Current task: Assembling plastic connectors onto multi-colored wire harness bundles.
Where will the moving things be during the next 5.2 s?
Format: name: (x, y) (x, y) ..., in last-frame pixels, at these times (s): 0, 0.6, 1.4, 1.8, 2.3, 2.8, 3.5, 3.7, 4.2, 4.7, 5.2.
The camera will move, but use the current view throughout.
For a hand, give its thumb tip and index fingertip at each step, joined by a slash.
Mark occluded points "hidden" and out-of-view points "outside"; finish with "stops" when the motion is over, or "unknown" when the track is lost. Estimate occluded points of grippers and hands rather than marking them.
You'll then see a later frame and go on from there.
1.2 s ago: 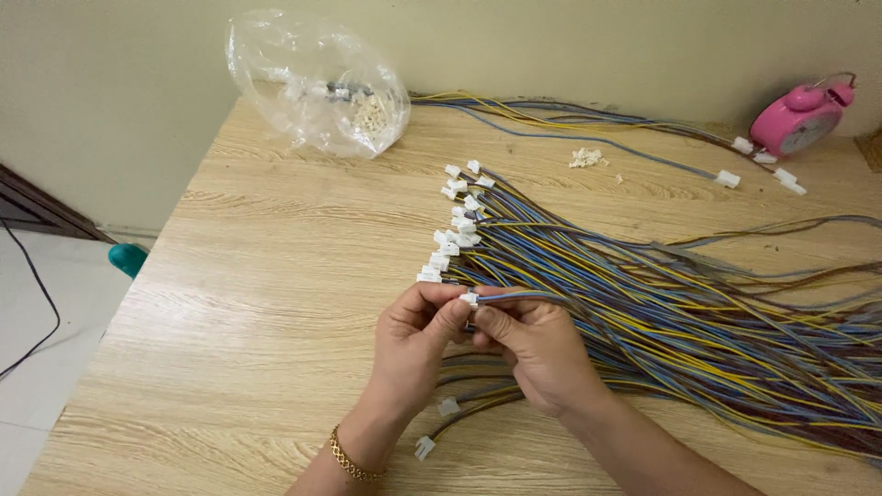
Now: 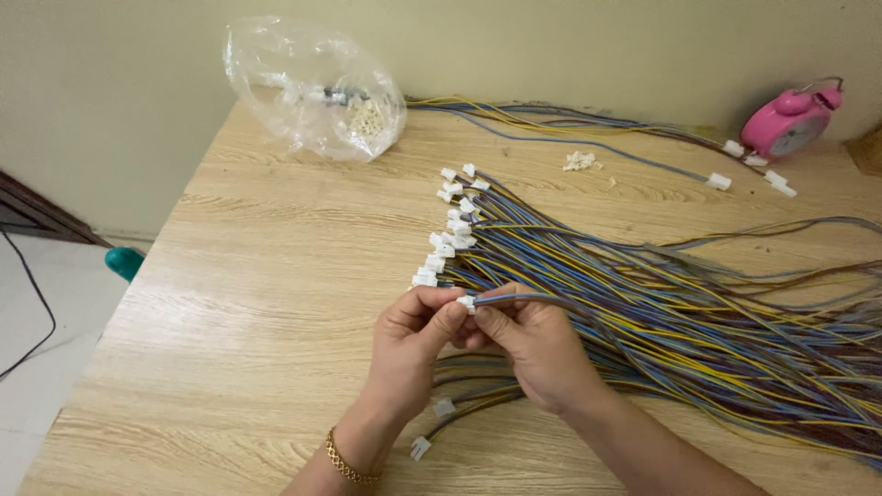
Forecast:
multi-colored wire harness with white connector: (510, 298) (453, 351) (440, 378) (440, 378) (440, 378) hidden hidden hidden hidden hidden hidden
multi-colored wire harness with white connector: hidden (441, 316) (431, 333) (431, 321) (451, 292) (458, 292) (454, 300) (449, 310) (469, 295) (476, 300) (478, 304)
small white plastic clip: hidden hidden (616, 194) (596, 204) (555, 224) (511, 296) (481, 322) (469, 340) (478, 303) (471, 311) hidden
left hand: (456, 308)/(461, 299) (406, 297)/(390, 272) (412, 339)/(407, 326) (413, 329)/(419, 312) (428, 294)/(437, 283) (425, 288)/(434, 274) (435, 291)/(445, 285) (433, 290)/(443, 289) (450, 308)/(450, 295) (453, 310)/(461, 302) (462, 319)/(465, 309)
right hand: (480, 307)/(471, 309) (487, 352)/(481, 343) (613, 195)/(616, 192) (591, 182)/(599, 186) (568, 218)/(547, 216) (522, 300)/(510, 287) (489, 323)/(471, 318) (477, 343)/(465, 336) (482, 310)/(486, 294) (475, 315)/(490, 311) (483, 312)/(486, 303)

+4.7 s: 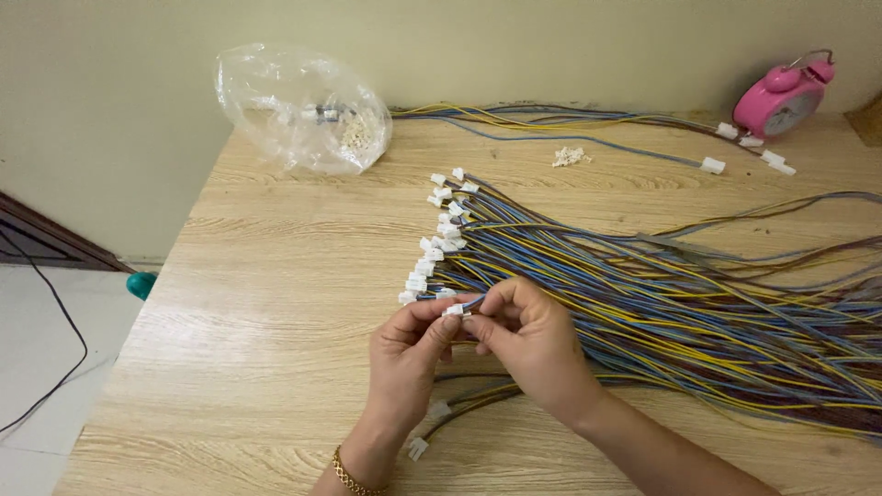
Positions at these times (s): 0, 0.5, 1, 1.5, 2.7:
left hand: (450, 315)/(457, 307) (459, 325)/(462, 313) (460, 331)/(463, 320) (456, 322)/(463, 311) (427, 318)/(434, 311)
right hand: (471, 320)/(486, 315) (479, 317)/(481, 307) (478, 324)/(482, 315) (487, 315)/(489, 299) (599, 178)/(602, 170)

